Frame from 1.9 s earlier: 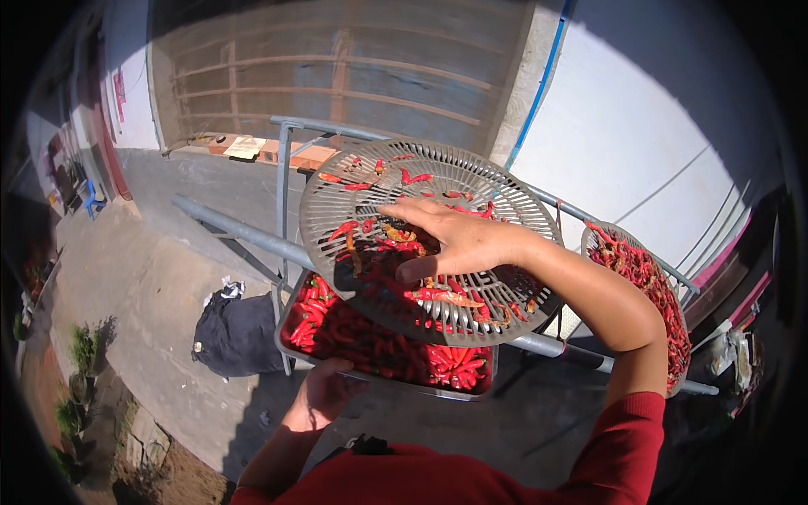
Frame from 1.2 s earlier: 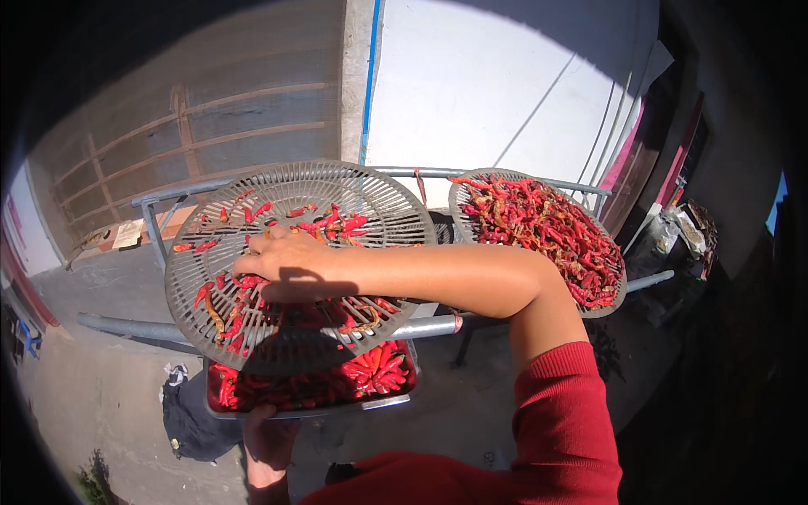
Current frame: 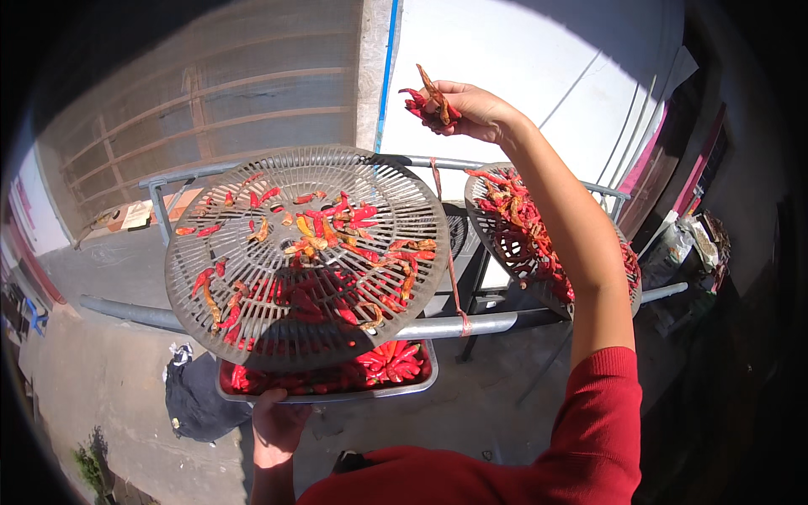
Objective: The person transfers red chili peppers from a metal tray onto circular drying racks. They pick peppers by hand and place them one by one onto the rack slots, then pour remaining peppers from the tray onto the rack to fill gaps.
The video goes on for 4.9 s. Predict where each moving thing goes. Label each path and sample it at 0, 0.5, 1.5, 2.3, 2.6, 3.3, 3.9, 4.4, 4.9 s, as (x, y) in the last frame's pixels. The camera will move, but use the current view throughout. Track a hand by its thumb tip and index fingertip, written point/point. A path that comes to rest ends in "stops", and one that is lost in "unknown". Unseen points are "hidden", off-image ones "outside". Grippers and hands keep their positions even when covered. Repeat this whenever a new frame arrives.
rectangular metal tray of fresh red chilies: (328, 369) (374, 359) (337, 368) (347, 365) (348, 363) (374, 353) (373, 350) (358, 358) (357, 357)
handful of dried red and yellow chilies: (316, 234) (316, 234) (316, 234) (308, 247) (302, 237) (499, 114) hidden hidden hidden
handful of dried red chilies: hidden hidden hidden hidden hidden (368, 242) (368, 242) (368, 242) (357, 227)
left hand: (280, 388)/(288, 366) (294, 380)/(299, 360) (293, 392)/(308, 373) (308, 391)/(321, 378) (307, 389)/(320, 377) (296, 377)/(305, 360) (298, 388)/(310, 366) (310, 390)/(323, 382) (313, 386)/(325, 378)
right hand: (423, 101)/(419, 102) (521, 162)/(523, 160) (504, 171)/(495, 170) (295, 277)/(293, 228) (303, 261)/(302, 237) (488, 124)/(498, 117) (597, 198)/(601, 201) (397, 249)/(409, 210) (364, 245)/(361, 224)

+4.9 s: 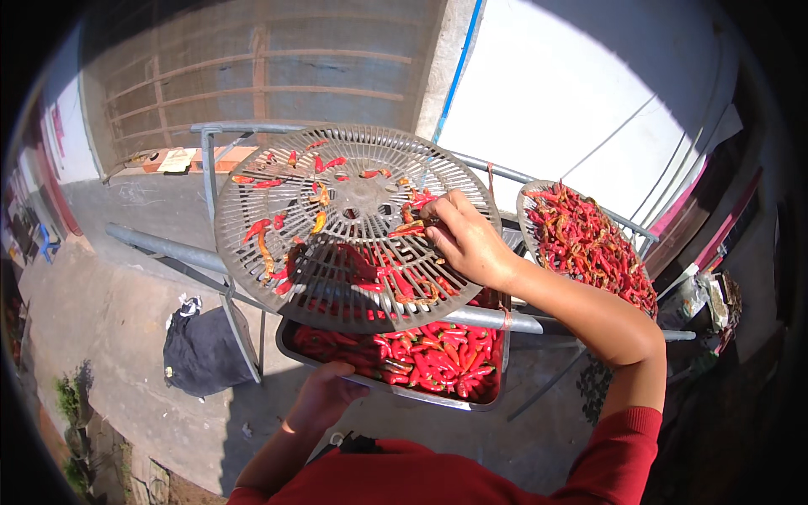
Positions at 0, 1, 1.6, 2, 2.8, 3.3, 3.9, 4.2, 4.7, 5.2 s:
rectangular metal tray of fresh red chilies: (394, 346) (418, 339) (437, 340) (410, 342) (384, 357) (379, 354) (396, 353) (403, 345) stops
handful of dried red chilies: (419, 217) (387, 195) (641, 241) hidden hidden hidden hidden hidden hidden hidden
handful of dried red chilies: hidden (378, 272) (378, 272) (378, 272) (378, 272) (357, 257) (386, 271) (377, 239) (504, 163) (621, 243)
left hand: (342, 368)/(356, 362) (339, 365)/(356, 345) (354, 367)/(367, 352) (344, 369)/(364, 359) (328, 378)/(344, 375) (330, 378)/(345, 372) (331, 372)/(346, 367) (322, 372)/(338, 358) (317, 375)/(336, 365) (321, 372)/(345, 357)
right hand: (429, 235)/(429, 215) (388, 210)/(399, 205) (634, 206)/(635, 218) (645, 233)/(641, 240) (443, 255)/(441, 247) (362, 269)/(374, 256) (385, 283)/(396, 262) (373, 256)/(381, 243) (475, 168)/(487, 183) (613, 244)/(619, 241)

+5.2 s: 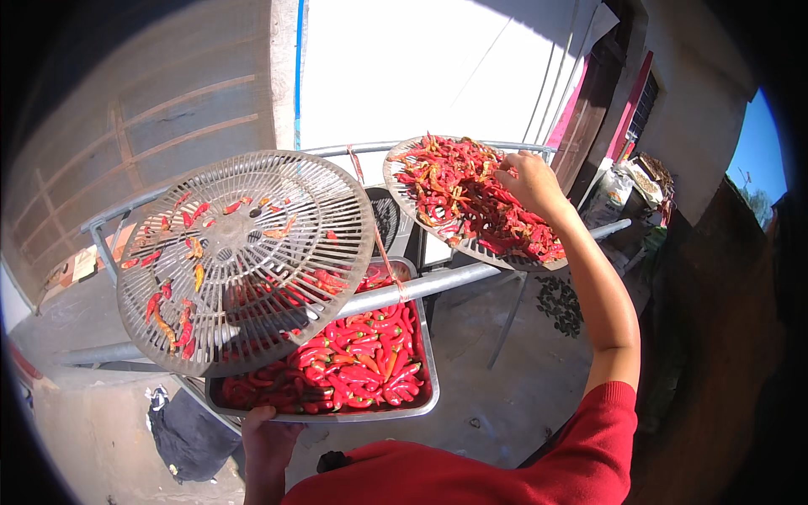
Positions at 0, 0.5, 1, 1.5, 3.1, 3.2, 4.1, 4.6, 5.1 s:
rectangular metal tray of fresh red chilies: (328, 353) (321, 363) (328, 358) (340, 344) (241, 371) (240, 371) (227, 364) (222, 359) (226, 352)
small pinch of dried red chilies: hidden (332, 276) (340, 202) (318, 233) hidden hidden hidden hidden hidden
small bunch of dried red chilies: (193, 215) (193, 215) (193, 215) (193, 215) (216, 203) (218, 203) (202, 187) (201, 188) (193, 137)
left hand: (267, 409)/(283, 386) (278, 411)/(290, 399) (284, 400)/(295, 394) (279, 392)/(290, 379) (233, 405)/(239, 390) (232, 403)/(238, 389) (221, 391)/(227, 378) (214, 382)/(220, 368) (214, 383)/(222, 368)
right hand: (498, 175)/(505, 169) (341, 292)/(328, 276) (351, 215)/(341, 209) (327, 248)/(322, 240) (212, 216)/(213, 204) (218, 217)/(217, 204) (206, 197)/(206, 189) (194, 200)/(196, 196) (189, 142)/(193, 138)

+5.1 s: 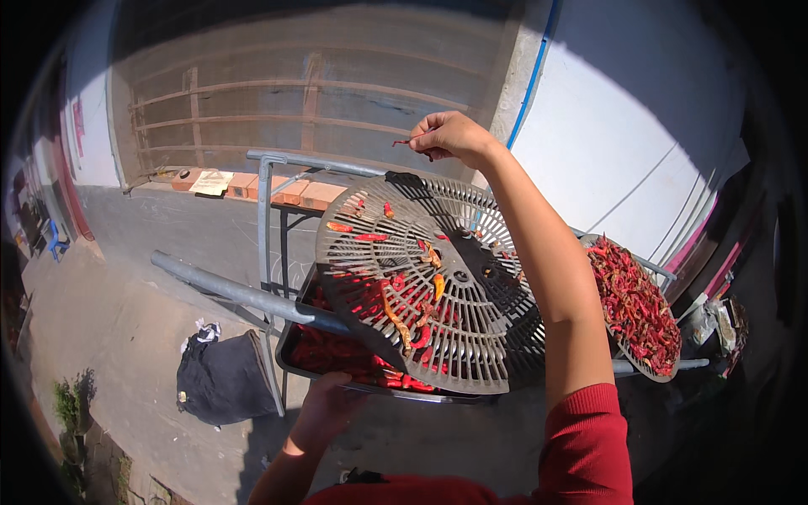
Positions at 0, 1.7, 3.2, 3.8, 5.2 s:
rectangular metal tray of fresh red chilies: (366, 353) (387, 362) (405, 356) (400, 365) (398, 374)
small bunch of dried red chilies: (414, 145) (448, 213) (653, 267) hidden hidden
few dried red and yellow chilies: hidden (424, 257) (424, 257) (426, 258) (402, 250)
left hand: (339, 377)/(352, 366) (359, 369)/(368, 365) (352, 371)/(360, 358) (357, 381)/(367, 374) (361, 383)/(371, 384)
right hand: (408, 148)/(413, 146) (445, 220)/(437, 214) (653, 262)/(654, 264) (435, 264)/(430, 247) (407, 257)/(404, 245)

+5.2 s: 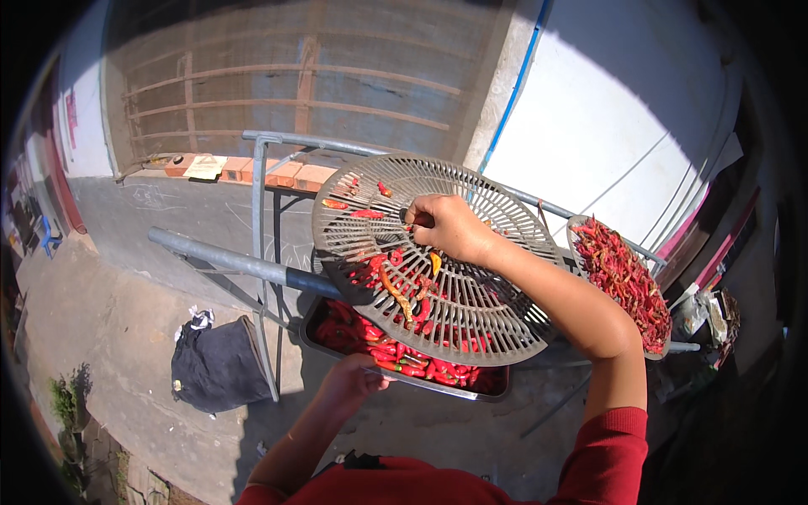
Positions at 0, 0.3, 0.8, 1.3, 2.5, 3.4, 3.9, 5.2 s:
rectangular metal tray of fresh red chilies: (404, 350) (404, 351) (407, 352) (423, 347) (404, 361) stops
few dried red and yellow chilies: (414, 225) (420, 219) (437, 194) (633, 231) hidden hidden hidden hidden
bunch of long orange and red dried chilies: (389, 282) (389, 282) (389, 282) (389, 282) (378, 282) (382, 260) (382, 265) hidden
left hand: (367, 357)/(377, 359) (368, 360)/(376, 362) (373, 361)/(378, 365) (363, 360)/(375, 353) (369, 387)/(380, 374) (366, 382)/(380, 372) (364, 380)/(377, 372) (358, 384)/(371, 374)
right hand: (418, 233)/(415, 222) (415, 229)/(413, 222) (426, 197)/(427, 192) (622, 225)/(622, 221) (384, 273)/(352, 269) (395, 259)/(379, 251) (395, 255)/(388, 249) (463, 250)/(444, 230)

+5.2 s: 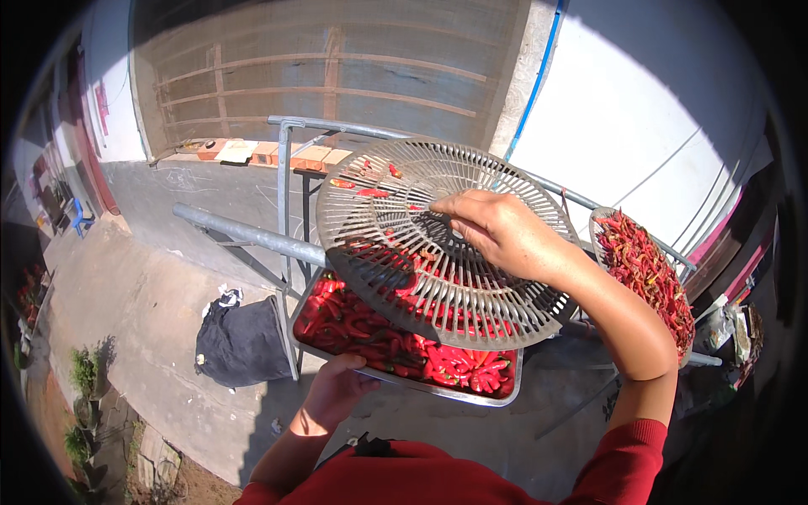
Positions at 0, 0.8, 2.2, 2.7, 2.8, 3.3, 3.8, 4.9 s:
rectangular metal tray of fresh red chilies: (404, 343) (402, 339) (400, 335) (395, 310) (394, 308) (418, 302) (408, 302) (389, 316)
few small dried red chilies: (407, 285) (409, 287) (378, 193) (400, 165) (397, 166) (391, 153) hidden hidden
left hand: (356, 358)/(371, 349) (358, 356)/(373, 344) (363, 353)/(378, 344) (369, 323)/(379, 318) (367, 321)/(376, 315) (353, 312)/(369, 291) (348, 323)/(359, 305) (360, 327)/(372, 320)
right hand: (465, 227)/(446, 206) (426, 298)/(405, 267) (385, 196)/(378, 188) (399, 169)/(405, 166) (393, 172)/(399, 168) (392, 164)/(397, 157) (623, 210)/(626, 204) (424, 212)/(422, 204)

